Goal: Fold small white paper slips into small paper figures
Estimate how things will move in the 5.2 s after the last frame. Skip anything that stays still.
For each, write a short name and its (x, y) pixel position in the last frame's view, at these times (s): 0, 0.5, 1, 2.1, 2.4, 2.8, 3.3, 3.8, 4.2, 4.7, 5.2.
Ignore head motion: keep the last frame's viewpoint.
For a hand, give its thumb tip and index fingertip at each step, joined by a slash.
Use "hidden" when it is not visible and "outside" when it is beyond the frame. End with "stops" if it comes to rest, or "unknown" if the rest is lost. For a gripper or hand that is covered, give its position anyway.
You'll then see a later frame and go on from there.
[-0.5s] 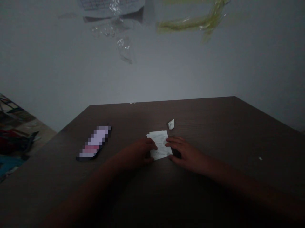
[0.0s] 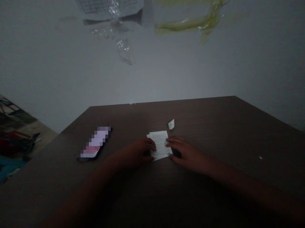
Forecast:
stack of white paper slips: (160, 144) (160, 144) (160, 145) (160, 148) (160, 142) (156, 145) (158, 153) (149, 137) (142, 127) stops
single printed white paper slip: hidden hidden hidden (159, 143) (144, 129) (146, 123) (164, 133) (169, 138) (169, 137) (167, 143) (169, 150)
left hand: (151, 159)/(157, 154) (151, 159)/(157, 153) (153, 153)/(156, 156) (153, 147)/(153, 151) (140, 134)/(144, 136) (146, 129)/(146, 131) (159, 141)/(157, 147) unknown
right hand: (168, 157)/(161, 148) (168, 157)/(161, 148) (168, 157)/(161, 149) (165, 155)/(158, 142) (164, 163)/(157, 153) (164, 166)/(155, 155) (171, 136)/(173, 140) (175, 135)/(174, 132) (171, 142)/(172, 139) (176, 135)/(178, 136) (177, 143)/(173, 144)

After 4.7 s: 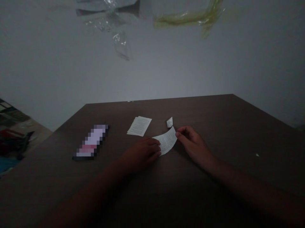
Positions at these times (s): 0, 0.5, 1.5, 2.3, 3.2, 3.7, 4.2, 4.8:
single printed white paper slip: (165, 141) (167, 149) (167, 150) (166, 151) stops
left hand: (159, 153)/(161, 156) (158, 155)/(161, 161) (153, 157)/(164, 156) (150, 153)/(161, 152) (149, 153)/(160, 155) (149, 153)/(160, 155) (150, 154)/(160, 156) (158, 157)/(160, 156)
right hand: (174, 133)/(176, 134) (176, 141)/(171, 142) (173, 150)/(170, 157) (170, 154)/(165, 158) (168, 154)/(162, 156) (168, 154)/(162, 157) (168, 156)/(163, 158) (168, 157)/(163, 159)

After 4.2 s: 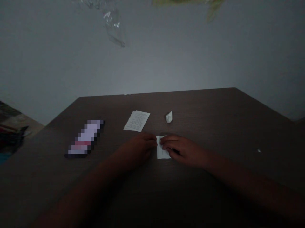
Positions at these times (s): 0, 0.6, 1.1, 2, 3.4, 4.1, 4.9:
left hand: (147, 150)/(158, 151) (156, 153)/(158, 152) stops
right hand: (167, 151)/(161, 153) (166, 152)/(161, 155) (165, 151)/(161, 154) (170, 142)/(170, 147) (171, 144)/(166, 138) (170, 144)/(166, 138) (171, 150)/(166, 140)

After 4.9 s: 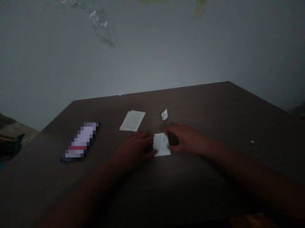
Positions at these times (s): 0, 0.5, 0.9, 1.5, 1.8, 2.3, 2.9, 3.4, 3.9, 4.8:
left hand: (155, 151)/(156, 145) (152, 147)/(154, 145) (152, 149)/(153, 147) (157, 151)/(159, 146) (158, 151)/(162, 143) stops
right hand: (169, 148)/(163, 138) (170, 153)/(162, 138) (169, 150)/(162, 139) (168, 147)/(163, 142) (167, 139)/(166, 138) (168, 140)/(168, 136) (168, 133)/(171, 132) (169, 137)/(168, 138) (166, 139)/(165, 141) (172, 156)/(168, 160)

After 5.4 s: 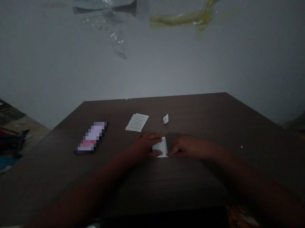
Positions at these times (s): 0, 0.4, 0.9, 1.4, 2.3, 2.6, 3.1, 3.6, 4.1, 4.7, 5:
left hand: (158, 153)/(163, 142) (157, 154)/(164, 145) (158, 154)/(164, 144) (158, 155)/(164, 144) (157, 155)/(163, 145) (157, 156)/(163, 145) (158, 156)/(163, 144) (159, 158)/(163, 144) (159, 158)/(164, 149) (158, 160)/(161, 139) (156, 156)/(160, 142)
right hand: (174, 155)/(165, 162) (171, 151)/(163, 152) (168, 147)/(165, 143) (165, 139)/(167, 138) (166, 148)/(167, 144) (165, 138)/(169, 139) (169, 151)/(170, 147) (167, 152)/(169, 151) (164, 138)/(169, 141) (168, 140)/(162, 141) (169, 138)/(165, 139)

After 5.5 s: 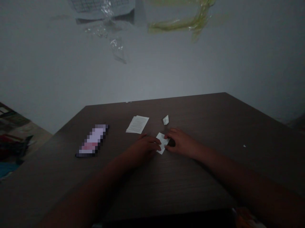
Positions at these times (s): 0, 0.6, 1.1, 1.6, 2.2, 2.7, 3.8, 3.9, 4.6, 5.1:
single printed white paper slip: (162, 143) (161, 146) (159, 145) (158, 144) (158, 143) (158, 141) (160, 135) (160, 135) (160, 142) (158, 138)
left hand: (152, 151)/(159, 153) (154, 153)/(162, 147) (154, 150)/(160, 145) (154, 146)/(159, 146) (152, 146)/(156, 147) (150, 142)/(154, 142) (144, 138)/(145, 139) (144, 137)/(146, 137) (155, 145)/(157, 147) (145, 140)/(146, 140)
right hand: (166, 147)/(163, 141) (164, 154)/(159, 148) (162, 149)/(160, 147) (159, 146)/(160, 146) (159, 145)/(161, 149) (161, 141)/(164, 144) (164, 136)/(166, 140) (164, 136)/(166, 139) (159, 144)/(161, 147) (163, 139)/(164, 142)

